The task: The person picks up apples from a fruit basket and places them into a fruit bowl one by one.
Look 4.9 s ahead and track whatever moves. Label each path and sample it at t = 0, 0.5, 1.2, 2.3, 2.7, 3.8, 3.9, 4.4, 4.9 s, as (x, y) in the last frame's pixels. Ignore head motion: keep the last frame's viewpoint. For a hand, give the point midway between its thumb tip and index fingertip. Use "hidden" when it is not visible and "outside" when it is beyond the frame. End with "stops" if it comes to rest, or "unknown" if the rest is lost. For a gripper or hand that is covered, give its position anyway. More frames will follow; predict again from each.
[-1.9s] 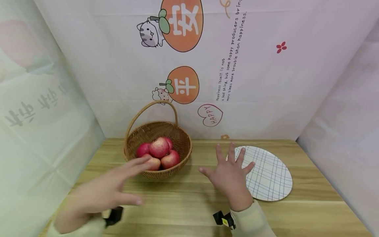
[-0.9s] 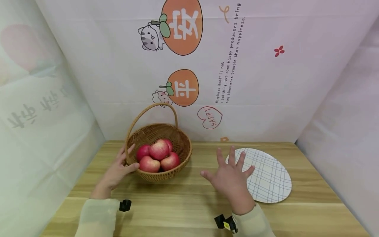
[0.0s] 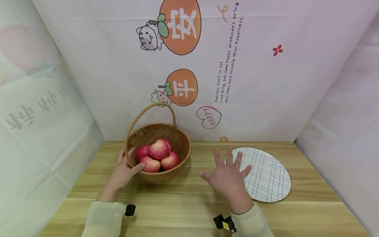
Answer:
left hand: (143, 156) (145, 157) (146, 159) (146, 161) stops

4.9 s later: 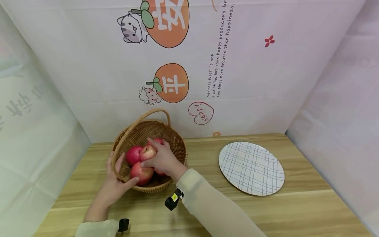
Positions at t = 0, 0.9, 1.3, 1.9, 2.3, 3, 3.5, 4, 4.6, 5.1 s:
red apple: (150, 154) (153, 151) (156, 150) (180, 157) (221, 163) (253, 155) (247, 148) (246, 146) (241, 144) (241, 144)
right hand: (148, 151) (153, 150) (157, 149) (183, 156) (224, 164) (255, 153) (249, 145) (248, 144) (252, 144) (255, 141)

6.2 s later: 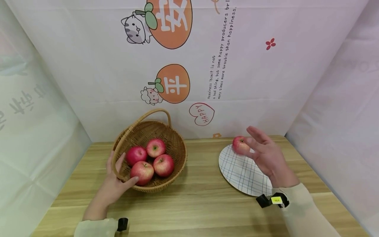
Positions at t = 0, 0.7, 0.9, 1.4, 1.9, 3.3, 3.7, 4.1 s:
right hand: (251, 133) (225, 143) (217, 147) (194, 141) (174, 144) (161, 159) (162, 163) (163, 167)

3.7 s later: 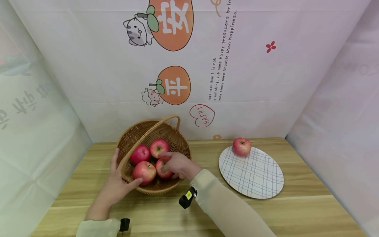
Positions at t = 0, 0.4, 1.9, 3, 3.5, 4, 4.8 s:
red apple: (165, 168) (165, 169) (163, 159) (181, 161) (207, 167) (247, 176) (265, 162)
right hand: (162, 164) (164, 168) (161, 159) (182, 162) (209, 170) (247, 176) (267, 160)

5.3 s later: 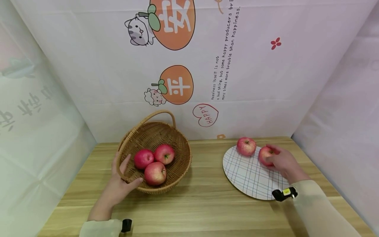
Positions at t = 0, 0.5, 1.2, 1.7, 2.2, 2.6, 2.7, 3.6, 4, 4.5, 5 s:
right hand: (270, 152) (270, 151) (279, 150) (285, 143) (271, 142) (248, 143) (241, 144) (186, 147) (174, 151) (170, 154) (162, 162)

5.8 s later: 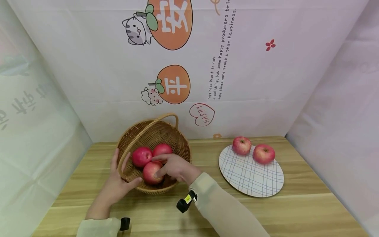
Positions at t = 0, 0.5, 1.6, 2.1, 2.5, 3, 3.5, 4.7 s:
red apple: (154, 173) (153, 172) (150, 168) (156, 164) (165, 161) (182, 156) (212, 156) (238, 162)
right hand: (156, 168) (152, 169) (150, 166) (157, 160) (168, 156) (187, 151) (217, 150) (238, 158)

